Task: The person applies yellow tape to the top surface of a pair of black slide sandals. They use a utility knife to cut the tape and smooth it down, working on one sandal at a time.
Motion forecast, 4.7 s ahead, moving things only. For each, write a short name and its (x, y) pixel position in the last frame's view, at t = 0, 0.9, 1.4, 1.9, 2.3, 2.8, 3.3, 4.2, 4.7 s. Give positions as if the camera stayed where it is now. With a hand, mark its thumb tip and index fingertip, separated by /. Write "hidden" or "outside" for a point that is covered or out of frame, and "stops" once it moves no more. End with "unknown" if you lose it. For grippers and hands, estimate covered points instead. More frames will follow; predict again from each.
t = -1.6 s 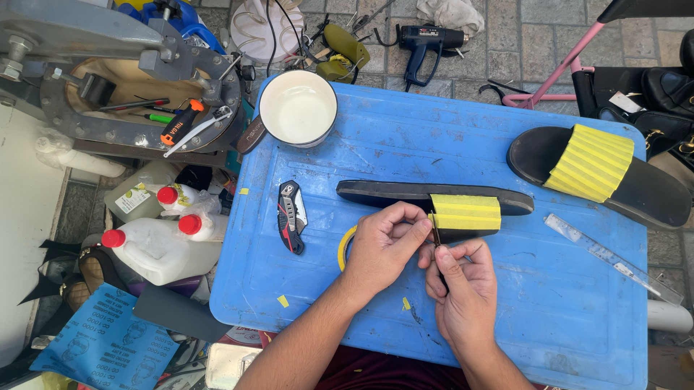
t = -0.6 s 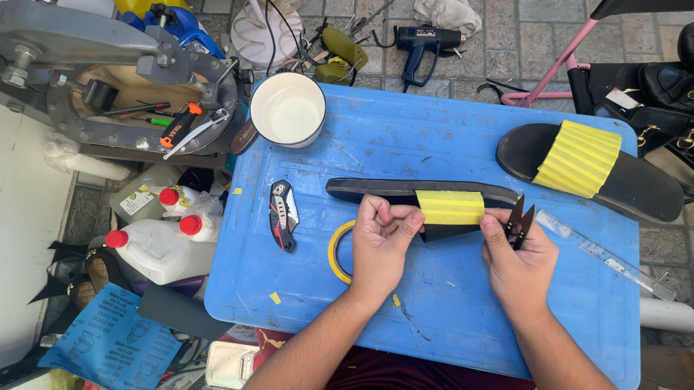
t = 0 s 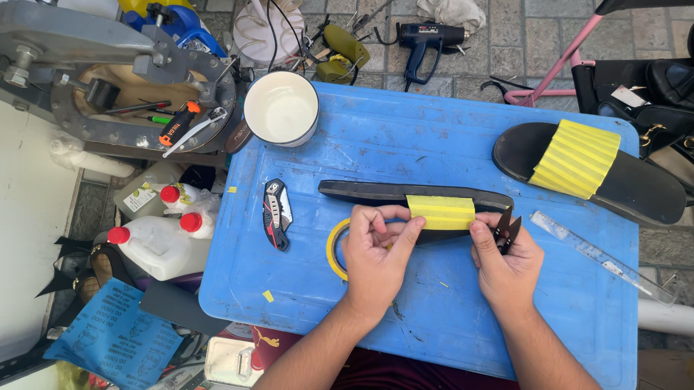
black thread snips: (505, 232) (508, 231) (467, 263) (442, 273) (440, 290) (389, 284) (631, 258) (626, 208) (636, 218)
left hand: (414, 223)/(385, 230) (404, 214)/(381, 220) (448, 266)/(409, 271) (416, 282)/(381, 276) (335, 267)/(329, 260) (230, 280)/(234, 241) (411, 279)/(421, 265) (563, 211)/(534, 170) (539, 333)/(535, 325)
right hand: (476, 228)/(476, 221) (482, 230)/(507, 217) (470, 268)/(459, 269) (446, 275)/(441, 282) (423, 314)/(431, 296) (392, 295)/(376, 263) (605, 233)/(612, 235) (593, 193)/(598, 193) (600, 203)/(629, 188)

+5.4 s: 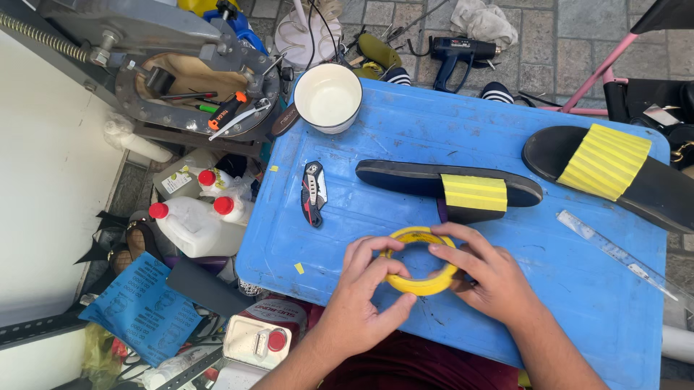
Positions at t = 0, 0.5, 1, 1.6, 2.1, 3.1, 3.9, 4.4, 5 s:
yellow tape roll: (421, 261) (483, 264) (510, 266) (560, 242) (562, 241) (567, 233) (559, 228) stops
black thread snips: (466, 280) (503, 269) (540, 259) (635, 261) (638, 270) (634, 266) (622, 260) stops
left hand: (411, 301)/(401, 276) (435, 254)/(438, 245) (458, 242)/(464, 244) (453, 215)/(452, 215) (449, 209)/(447, 211) (445, 205)/(445, 206) (445, 201)/(448, 195) (465, 218)/(468, 207) (459, 205)/(437, 202)
right hand: (447, 275)/(433, 246) (508, 262)/(513, 246) (497, 268)/(498, 247) (569, 251)/(587, 237) (596, 276)/(593, 252) (585, 260)/(595, 245) (579, 252)/(587, 241) stops

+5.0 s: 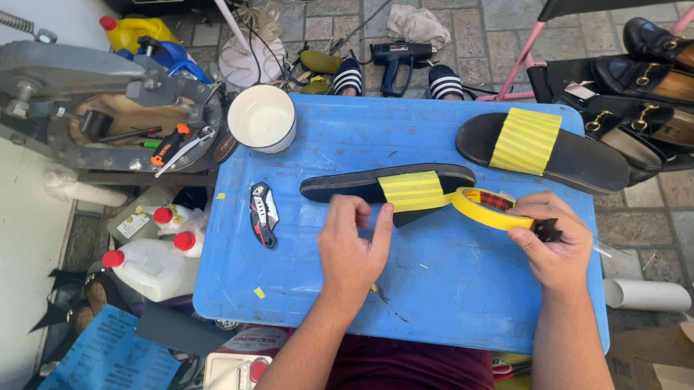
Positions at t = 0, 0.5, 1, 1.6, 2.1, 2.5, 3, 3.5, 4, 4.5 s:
yellow tape roll: (492, 209) (495, 210) (496, 210) (490, 203) (502, 194) (503, 196) (507, 191) (504, 194) stops
black thread snips: (545, 230) (548, 231) (550, 229) (545, 221) (553, 212) (551, 216) (514, 243) (459, 232) stops
left hand: (391, 205)/(372, 206) (453, 204)/(431, 157) (415, 216)/(420, 156) (447, 207)/(476, 168) (468, 208)/(493, 175) (484, 208)/(493, 199) (479, 204)/(487, 189) stops
right hand: (507, 231)/(515, 217) (509, 234)/(517, 218) (511, 232)/(521, 216) (507, 223)/(515, 209) (511, 216)/(520, 202) (513, 216)/(521, 204) (500, 249)/(505, 224) (457, 245)/(452, 212) (457, 218)/(439, 209) (458, 215)/(444, 207)

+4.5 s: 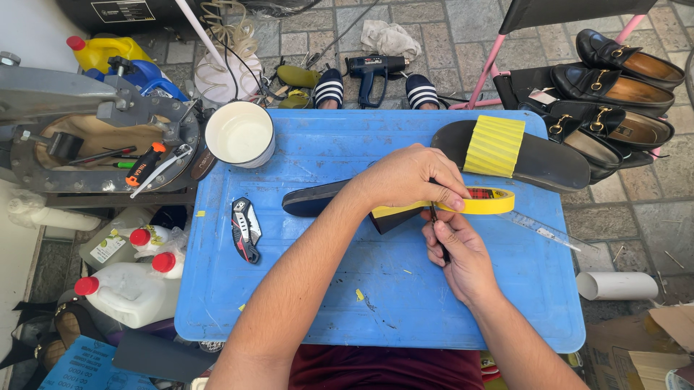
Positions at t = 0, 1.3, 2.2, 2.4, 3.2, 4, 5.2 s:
yellow tape roll: (478, 200) (480, 159) (469, 148) (470, 148) (458, 136) (334, 273) (334, 273)
black thread snips: (439, 234) (440, 258) (448, 222) (446, 227) (449, 209) (455, 212) (459, 226)
left hand: (459, 212)/(467, 198) (451, 172)/(462, 162) (450, 160)/(459, 150) (450, 160)/(459, 151) (429, 157)/(438, 145) (361, 233)/(353, 210) (363, 209)/(372, 203)
right hand: (440, 221)/(427, 214) (420, 243)/(426, 228) (420, 207)/(428, 195) (419, 209)/(427, 196) (423, 203)/(418, 201) (426, 207)/(424, 201) (433, 215)/(427, 206)

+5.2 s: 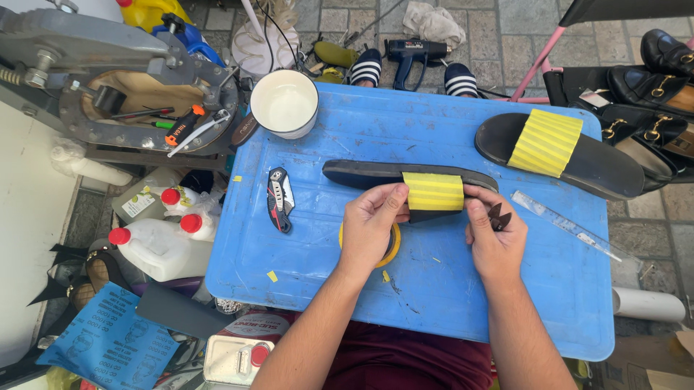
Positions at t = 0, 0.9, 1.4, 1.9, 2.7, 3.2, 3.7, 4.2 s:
yellow tape roll: (374, 243) (374, 243) (366, 239) (446, 269) (475, 260) (474, 257) (500, 240) (513, 220)
black thread snips: (498, 218) (484, 209) (508, 227) (514, 251) (522, 287) (522, 280) (547, 235) (559, 235)
left hand: (401, 189)/(409, 185) (421, 198)/(418, 196) (356, 223)/(351, 207) (411, 245)/(419, 243) (417, 242)/(427, 234) (421, 240)/(430, 238) (412, 225)/(410, 225) (403, 210)/(401, 210)
right hand: (471, 204)/(466, 194) (458, 196)/(455, 197) (475, 208)/(490, 197) (457, 262)/(463, 247) (487, 263)/(501, 249) (479, 261)/(496, 237) (504, 224)/(507, 220) (532, 210)/(541, 216)

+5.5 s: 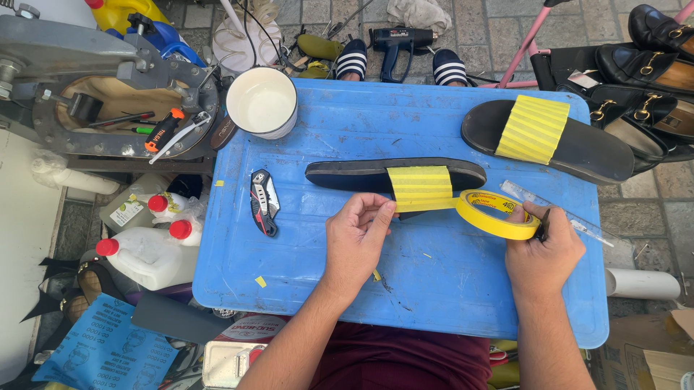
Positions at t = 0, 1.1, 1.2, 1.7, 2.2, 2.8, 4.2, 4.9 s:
black slide sandal with yellow-taped strap: (396, 180) (396, 179) (395, 180) (400, 180) (362, 172) stops
yellow tape roll: (498, 214) (495, 212) (495, 212) (495, 213) (495, 213) (505, 215) (512, 195) (541, 155)
black thread snips: (541, 230) (540, 223) (539, 222) (539, 222) (539, 222) (544, 219) (461, 226) (477, 211)
left hand: (391, 206)/(391, 204) (429, 204)/(383, 185) (419, 208)/(380, 190) (415, 214)/(384, 180) (368, 189)/(357, 176) (488, 242)/(498, 218) (494, 208)/(503, 188) (499, 179)/(513, 157)
right hand: (516, 205)/(528, 219) (516, 204)/(526, 215) (516, 203)/(527, 214) (516, 205)/(527, 216) (516, 205)/(527, 214) (516, 202)/(531, 208) (470, 209)/(458, 204) (426, 216)/(459, 189)

